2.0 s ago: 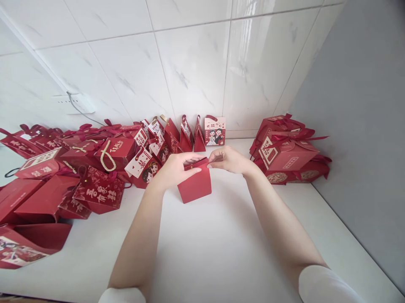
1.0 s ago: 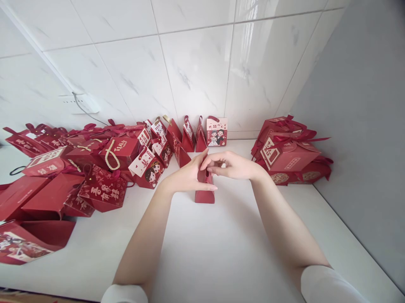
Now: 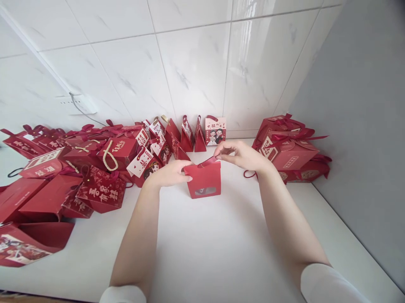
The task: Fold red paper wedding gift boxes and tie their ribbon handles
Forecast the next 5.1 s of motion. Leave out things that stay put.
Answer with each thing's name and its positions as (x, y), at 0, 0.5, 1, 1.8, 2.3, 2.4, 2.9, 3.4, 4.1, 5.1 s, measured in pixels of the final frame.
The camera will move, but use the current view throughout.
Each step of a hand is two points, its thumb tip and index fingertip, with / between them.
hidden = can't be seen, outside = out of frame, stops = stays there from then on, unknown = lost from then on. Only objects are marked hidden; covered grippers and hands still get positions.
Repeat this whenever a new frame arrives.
plain red gift box with window: (204, 179) (205, 178) (206, 180) (211, 184) (210, 184) (210, 184) (205, 176) (201, 176) stops
left hand: (196, 177)/(199, 173) (202, 166)/(207, 164) (206, 170)/(206, 171) (221, 184)/(218, 170) (219, 180)/(217, 170) (219, 179)/(215, 169) (216, 169)/(207, 158) (198, 164)/(198, 164) (187, 169)/(189, 167) (191, 161)/(190, 167)
right hand: (219, 157)/(216, 158) (225, 166)/(214, 159) (224, 169)/(219, 165) (221, 179)/(221, 175) (220, 175)/(220, 175) (220, 173)/(220, 174) (217, 167)/(212, 164) (215, 154)/(212, 153) (201, 159)/(202, 160) (201, 161)/(192, 162)

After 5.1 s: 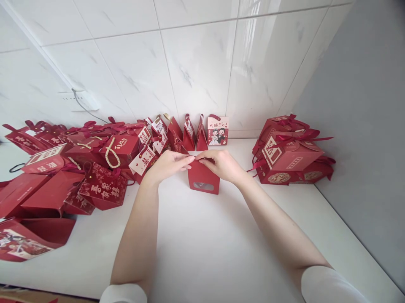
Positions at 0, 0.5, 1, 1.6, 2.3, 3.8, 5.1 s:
plain red gift box with window: (204, 176) (206, 181) (211, 179) (215, 177) (216, 177) stops
left hand: (194, 159)/(193, 166) (193, 156)/(194, 161) (198, 164)/(197, 164) (202, 169)/(200, 173) (205, 169)/(202, 173) (205, 170)/(202, 174) (204, 160)/(209, 156)
right hand: (204, 160)/(195, 161) (201, 164)/(193, 163) (206, 159)/(197, 161) (206, 159)/(199, 163) (205, 161)/(204, 166) (210, 166)/(196, 164) (226, 159)/(220, 157)

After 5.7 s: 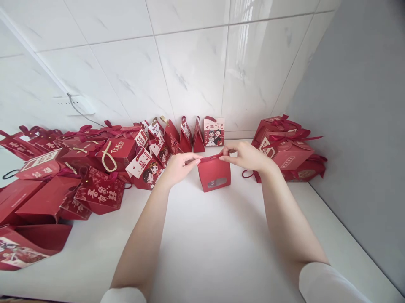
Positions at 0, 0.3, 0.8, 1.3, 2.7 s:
plain red gift box with window: (215, 173) (215, 176) (210, 177) (208, 179) (228, 199)
left hand: (201, 161)/(205, 158) (208, 164)/(210, 160) (204, 165)/(204, 165) (205, 166)/(205, 167) (219, 215)/(205, 194)
right hand: (223, 158)/(223, 160) (216, 160)/(214, 163) (214, 164)/(212, 164) (211, 166)/(208, 166) (220, 183)/(221, 186)

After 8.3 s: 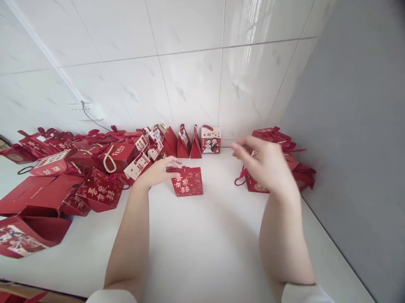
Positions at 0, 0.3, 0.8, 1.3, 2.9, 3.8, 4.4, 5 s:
red floral gift box with gold characters: (188, 182) (187, 188) (194, 202) (187, 207) (195, 191) (199, 191) (201, 195) (210, 185)
left hand: (181, 174)/(181, 166) (179, 189)/(181, 183) (180, 201)/(188, 185) (185, 200)/(180, 197) unknown
right hand: (235, 146)/(233, 152) (195, 184)/(188, 174) (196, 181)/(199, 189) (205, 196)/(203, 196) (207, 183)/(212, 186) (201, 176)/(207, 180) (197, 171)/(200, 172) (203, 166)/(197, 166)

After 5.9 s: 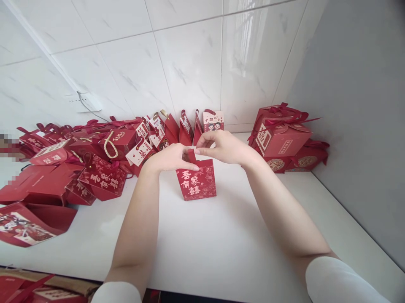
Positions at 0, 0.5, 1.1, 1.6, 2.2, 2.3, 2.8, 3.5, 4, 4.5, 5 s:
red floral gift box with gold characters: (197, 180) (196, 182) (202, 178) (203, 179) (203, 180) (203, 176) (200, 154) (203, 151) (201, 162) (203, 161) (208, 159)
left hand: (199, 171)/(191, 167) (196, 167)/(182, 168) (200, 162)/(192, 165) (200, 163)/(195, 165) (199, 164)/(195, 167) (199, 159)/(195, 161) (191, 148)/(194, 145) (194, 151)/(195, 151) (191, 164)/(192, 158) (196, 170)/(200, 164) (197, 162)/(204, 160)
right hand: (198, 154)/(200, 154) (201, 164)/(202, 165) (208, 159)/(207, 161) (207, 162)/(209, 162) (207, 163)/(209, 164) (206, 157)/(208, 159) (214, 147)/(211, 146) (212, 148)/(207, 147) (214, 161)/(208, 156) (215, 164)/(217, 166) (220, 159)/(215, 164)

